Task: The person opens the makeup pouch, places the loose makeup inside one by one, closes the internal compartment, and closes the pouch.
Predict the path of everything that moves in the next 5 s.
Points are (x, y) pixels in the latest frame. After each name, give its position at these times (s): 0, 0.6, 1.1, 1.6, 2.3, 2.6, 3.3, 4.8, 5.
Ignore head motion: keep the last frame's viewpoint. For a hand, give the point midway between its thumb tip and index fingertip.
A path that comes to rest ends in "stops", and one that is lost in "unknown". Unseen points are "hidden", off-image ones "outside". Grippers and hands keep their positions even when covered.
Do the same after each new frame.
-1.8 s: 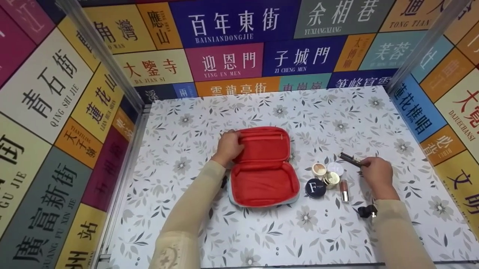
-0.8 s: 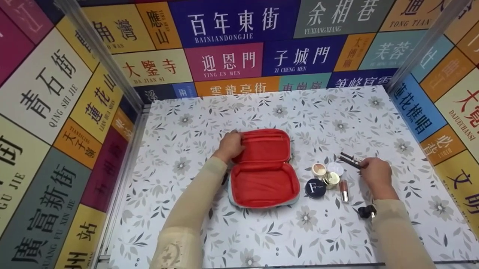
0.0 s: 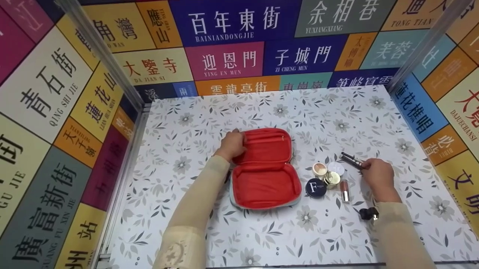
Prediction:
dark brown makeup pencil: (354, 159) (345, 152) (330, 145) (314, 139) (289, 140) (287, 141) (282, 141) (272, 147) (272, 148)
right hand: (366, 165) (357, 154) (342, 147) (326, 140) (304, 139) (302, 137) (294, 134) (289, 136) (289, 137)

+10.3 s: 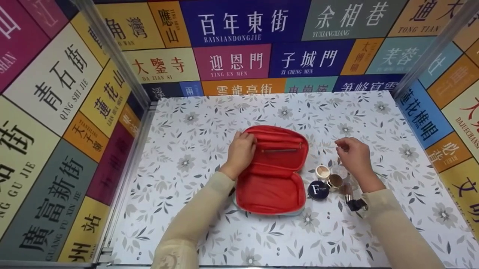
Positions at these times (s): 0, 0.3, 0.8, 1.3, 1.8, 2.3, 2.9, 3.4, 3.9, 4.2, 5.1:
thin white makeup brush with dark tip: (363, 165) (363, 165) (363, 165) (363, 165) (363, 165) (363, 165) (366, 166) (367, 166) (366, 165) (367, 162) (338, 142)
right hand: (342, 142) (354, 144) (369, 149) (375, 159) (386, 168) (390, 173) (389, 173) (388, 173) (388, 174) (387, 170) (359, 146)

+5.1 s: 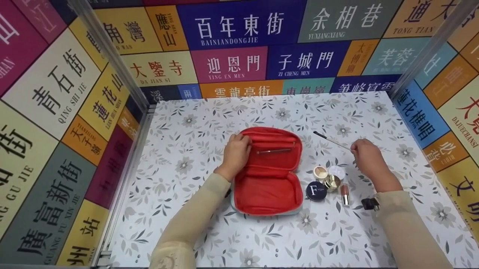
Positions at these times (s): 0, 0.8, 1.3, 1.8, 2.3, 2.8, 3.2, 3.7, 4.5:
thin white makeup brush with dark tip: (334, 142) (305, 142) (297, 142) (289, 143) (283, 146) (277, 151) (270, 155) stops
right hand: (356, 147) (329, 140) (325, 139) (314, 135) (305, 137) (297, 139) (292, 142) (291, 143) (292, 140)

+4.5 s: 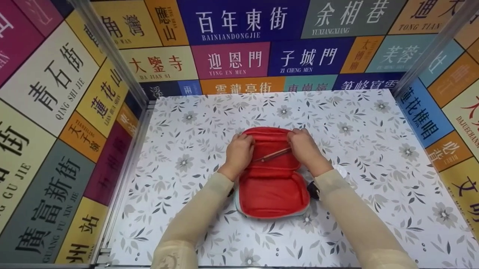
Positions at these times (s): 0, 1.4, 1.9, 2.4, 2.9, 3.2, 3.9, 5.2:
left hand: (258, 141) (256, 138) (254, 138) (247, 149) (246, 166) (248, 170) (247, 174) (247, 174)
right hand: (294, 138) (289, 143) (290, 144) (304, 145) (334, 153) (346, 158) (357, 176) (351, 187)

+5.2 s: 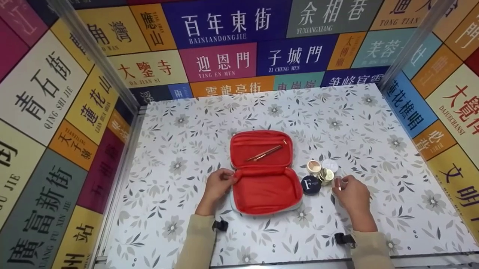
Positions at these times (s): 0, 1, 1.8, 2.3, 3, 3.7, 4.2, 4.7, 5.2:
pink lip gloss tube with silver cap: (339, 185) (342, 182) (338, 171) (317, 169) (272, 191) (255, 202) (250, 200) (251, 197) (251, 196)
right hand: (343, 180) (347, 175) (337, 161) (314, 162) (274, 187) (257, 198) (251, 197) (250, 194) (250, 193)

